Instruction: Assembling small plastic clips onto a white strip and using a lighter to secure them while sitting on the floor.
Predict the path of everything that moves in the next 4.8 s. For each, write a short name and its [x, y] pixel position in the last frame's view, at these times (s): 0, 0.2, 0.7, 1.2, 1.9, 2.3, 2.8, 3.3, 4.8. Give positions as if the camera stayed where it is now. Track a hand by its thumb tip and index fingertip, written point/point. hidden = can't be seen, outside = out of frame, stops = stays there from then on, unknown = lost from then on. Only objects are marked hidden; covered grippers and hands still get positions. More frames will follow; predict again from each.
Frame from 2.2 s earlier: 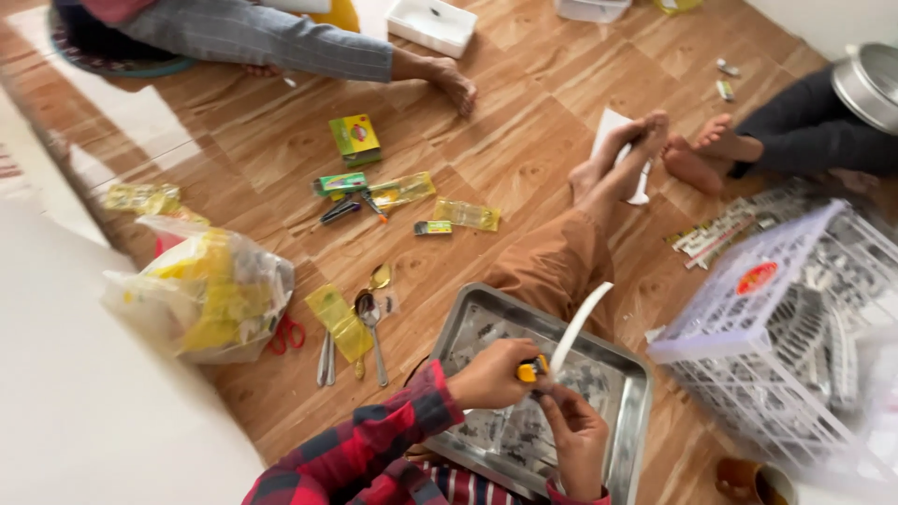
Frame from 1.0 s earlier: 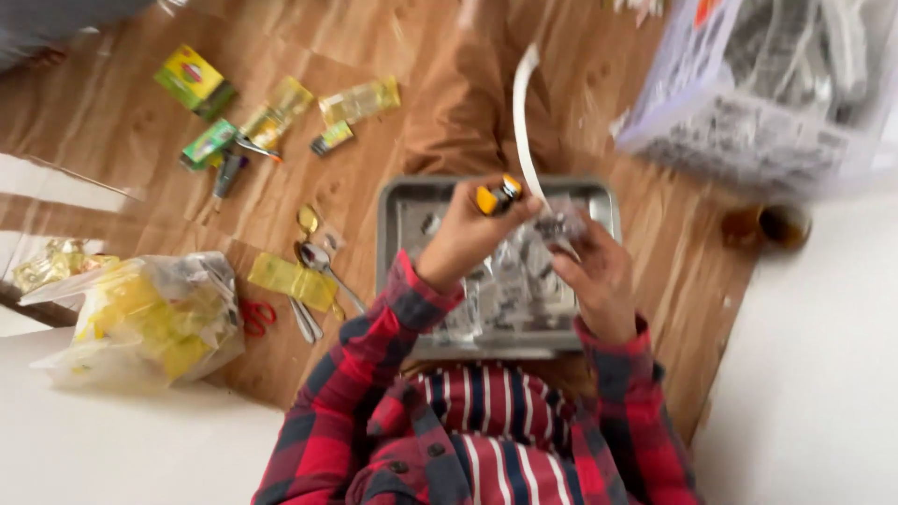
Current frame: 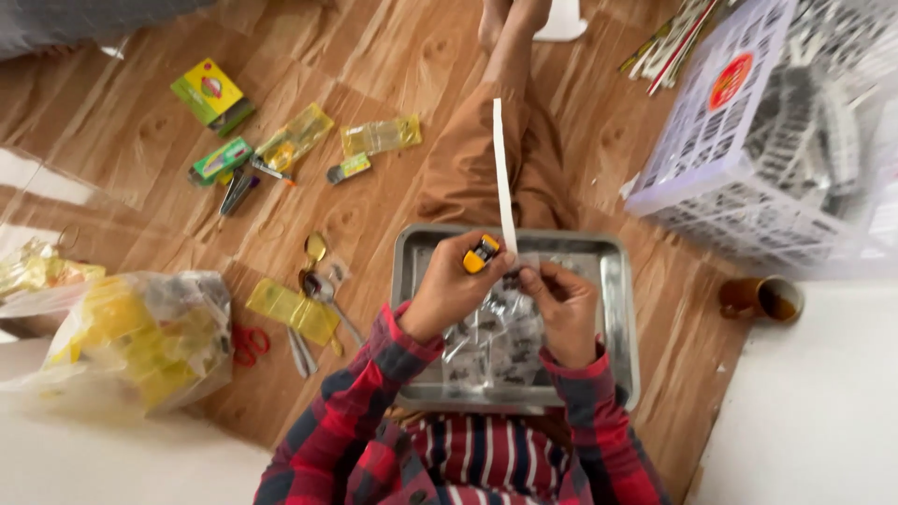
yellow and black stapler: [480, 254] [480, 256] [478, 264] [481, 264] [483, 272] [496, 283] [497, 295] [504, 297] [497, 288]
long white strip: [501, 175] [502, 188] [500, 191] [501, 184] [531, 216] [519, 205] [509, 194] [519, 207] [542, 207]
small clear packet of dark bits: [519, 272] [520, 273] [517, 281] [518, 283] [539, 281] [542, 291] [533, 298] [535, 303] hidden
left hand: [512, 258]/[506, 261] [508, 259]/[504, 261] [512, 267]/[504, 269] [511, 269]/[504, 271] [494, 292]/[497, 242] [505, 300]/[509, 265] [507, 306]/[513, 279] [510, 303]/[515, 284] [528, 304]/[515, 302]
right hand: [517, 272]/[519, 278] [513, 275]/[517, 275] [513, 284]/[514, 284] [512, 287]/[512, 287] [537, 283]/[537, 283] [527, 292]/[531, 287] [517, 299]/[520, 293] [515, 308]/[530, 284] [558, 322]/[551, 317]

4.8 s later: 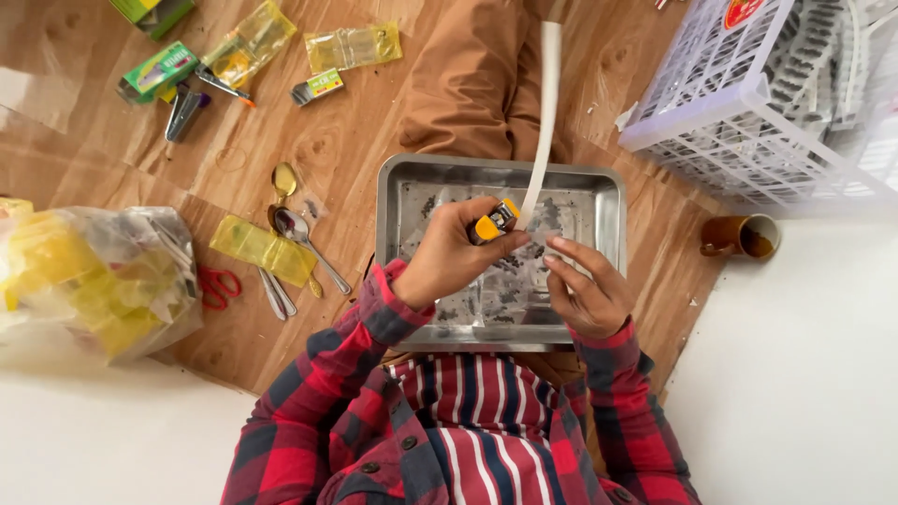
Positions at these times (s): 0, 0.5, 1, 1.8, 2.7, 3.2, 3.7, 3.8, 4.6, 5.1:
yellow and black stapler: [492, 222] [476, 207] [485, 218] [486, 222] [477, 220] [470, 216] [488, 240] [487, 239] [452, 193] [518, 218]
long white strip: [547, 126] [534, 83] [510, 152] [500, 137] [484, 139] [506, 157] [498, 113] [501, 114] [474, 164] [468, 146]
small clear packet of dark bits: hidden [564, 236] [507, 247] [510, 240] [506, 240] [515, 236] [516, 244] [516, 244] hidden hidden
left hand: [526, 239]/[512, 237] [506, 211]/[496, 217] [513, 228]/[495, 241] [502, 234]/[490, 234] [506, 225]/[486, 237] [484, 239]/[481, 182] [498, 259]/[501, 224] [497, 255]/[500, 224] [462, 216]/[457, 198] [520, 236]/[515, 218]
right hand: [556, 257]/[550, 253] [571, 232]/[572, 228] [510, 246]/[517, 231] [506, 245]/[507, 246] [502, 249]/[501, 244] [507, 244]/[508, 235] [502, 246]/[503, 240] [500, 246]/[502, 238] [500, 247]/[510, 219] [524, 224]/[521, 209]

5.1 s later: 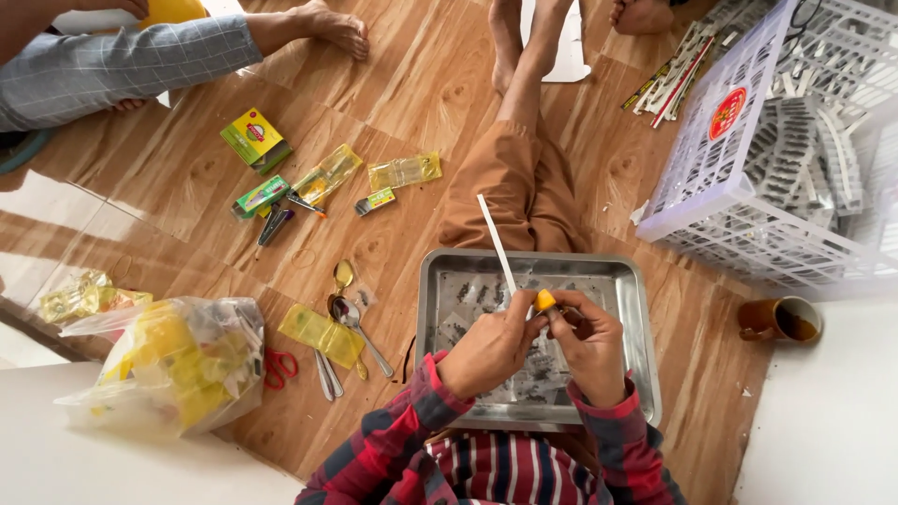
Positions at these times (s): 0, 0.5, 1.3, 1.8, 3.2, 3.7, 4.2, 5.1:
yellow and black stapler: [542, 304] [550, 300] [547, 297] [548, 289] [486, 306] [484, 323] stops
long white strip: [497, 245] [511, 243] [522, 228] [520, 230] [495, 252] [502, 255] [502, 255] [504, 249]
left hand: [542, 319]/[538, 303] [542, 329]/[540, 325] [556, 315]/[546, 312] [554, 327]/[549, 295] [499, 323]/[489, 292] [501, 324]/[501, 316] [503, 328]/[503, 318] [498, 333]/[491, 326]
right hand: [549, 310]/[545, 297] [575, 283]/[583, 253] [572, 278]/[555, 254] [572, 288]/[565, 241] [542, 328]/[544, 302] [510, 335]/[536, 296] [523, 329]/[529, 306] [502, 304]/[524, 289]

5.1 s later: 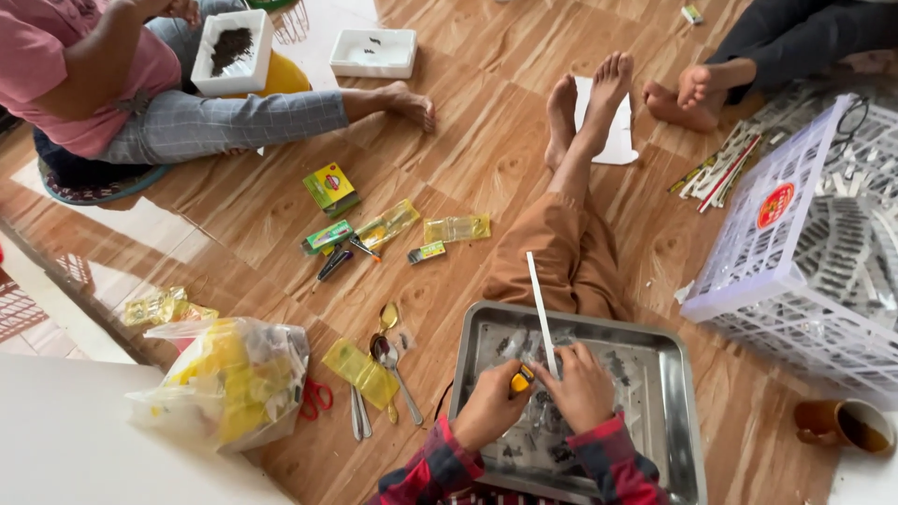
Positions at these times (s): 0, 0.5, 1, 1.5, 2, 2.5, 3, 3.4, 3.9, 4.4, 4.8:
yellow and black stapler: [521, 379] [523, 353] [587, 359] [535, 346] [562, 351] [541, 318] [559, 341] [551, 337] [563, 344] [563, 343] [544, 343]
long white strip: [542, 313] [599, 277] [657, 287] [574, 269] [617, 258] [563, 249] [572, 285] [560, 272] [562, 272] [559, 268] [562, 296]
small clear packet of dark bits: hidden hidden hidden [621, 379] [611, 365] [640, 355] [588, 356] [580, 364] [586, 370] [593, 371] [579, 372]
left hand: [531, 390]/[525, 382] [544, 362]/[542, 357] [607, 374]/[607, 357] [563, 353]/[559, 351] [591, 360]/[586, 353] [574, 327]/[567, 326] [591, 352]/[573, 353] [581, 343]/[564, 349] [594, 353]/[569, 358] [590, 353]/[569, 358] [574, 352]/[562, 357]
right hand: [536, 366]/[559, 354] [579, 341]/[573, 345] [626, 342]/[624, 335] [621, 358]/[628, 354] [613, 355]/[614, 344] [649, 353]/[645, 343] [584, 361]/[590, 349] [575, 374]/[585, 354] [587, 363]/[585, 370] [575, 386]/[580, 378] [561, 391]/[569, 376]

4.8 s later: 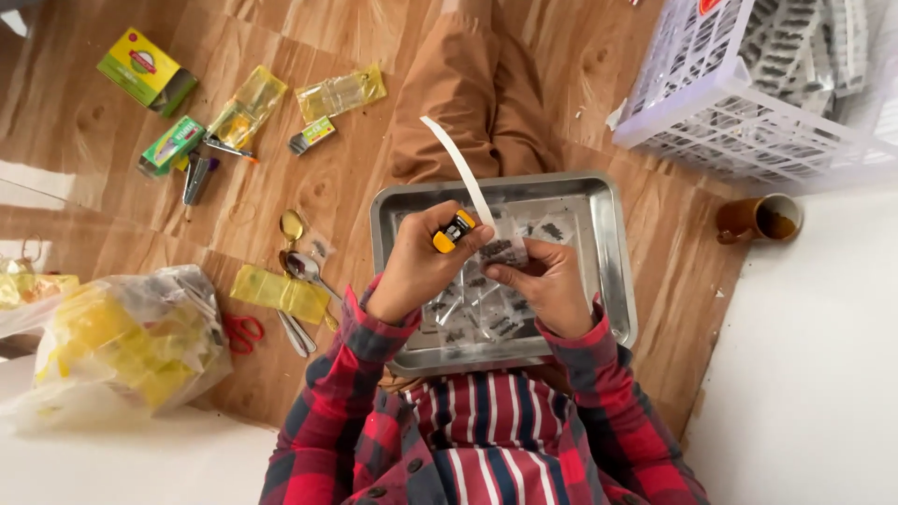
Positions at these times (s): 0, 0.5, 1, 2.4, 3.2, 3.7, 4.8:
yellow and black stapler: [452, 231] [462, 243] [463, 247] [472, 270] [465, 267] [463, 265] [458, 265]
long white strip: [463, 166] [458, 149] [471, 152] [492, 182] [491, 186] [502, 179] [510, 175]
small clear packet of dark bits: [501, 248] [506, 256] [505, 261] [498, 285] stops
left hand: [489, 234]/[476, 244] [493, 244]/[479, 249] [490, 249]/[479, 253] [499, 281]/[485, 283] [493, 278]/[480, 282] [495, 279]/[487, 277] [489, 278]/[486, 266]
right hand: [483, 275]/[491, 256] [496, 271]/[496, 259] [496, 268]/[496, 265] [506, 277]/[502, 273] [501, 274]/[499, 265] stops

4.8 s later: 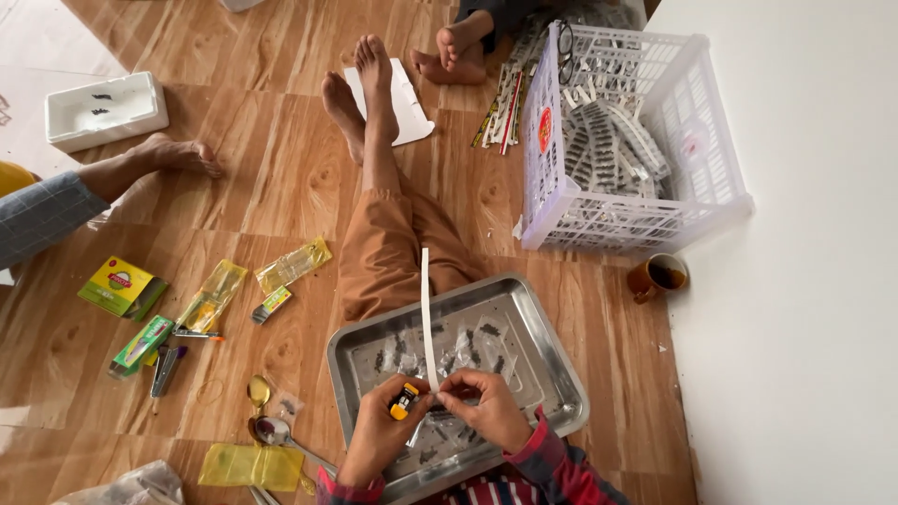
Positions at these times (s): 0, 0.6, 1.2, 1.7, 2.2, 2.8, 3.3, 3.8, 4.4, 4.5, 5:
yellow and black stapler: [403, 401] [406, 404] [404, 402] [392, 400] [402, 407] [390, 386] [383, 404] [326, 381] [345, 361] [342, 362] [348, 353]
long white strip: [427, 317] [421, 320] [418, 323] [405, 318] [417, 320] [399, 305] [386, 328] [332, 295] [357, 282] [345, 281] [350, 293]
small clear packet of dark bits: [438, 407] [438, 409] [434, 414] [424, 411] [433, 417] [419, 407] [415, 425] [373, 393] [385, 368] [385, 364] [395, 356]
left hand: [432, 405]/[427, 396] [431, 406]/[429, 403] [426, 406]/[423, 403] [417, 400]/[413, 400] [422, 407]/[419, 404] [412, 394]/[409, 393] [402, 408]/[400, 405] [362, 378]/[362, 373] [372, 357]/[369, 352] [369, 354]/[366, 350] [373, 344]/[374, 345]
right hand: [441, 401]/[440, 398] [440, 402]/[439, 398] [446, 399]/[440, 396] [446, 392]/[442, 380] [436, 402]/[434, 391] [462, 377]/[463, 379] unknown

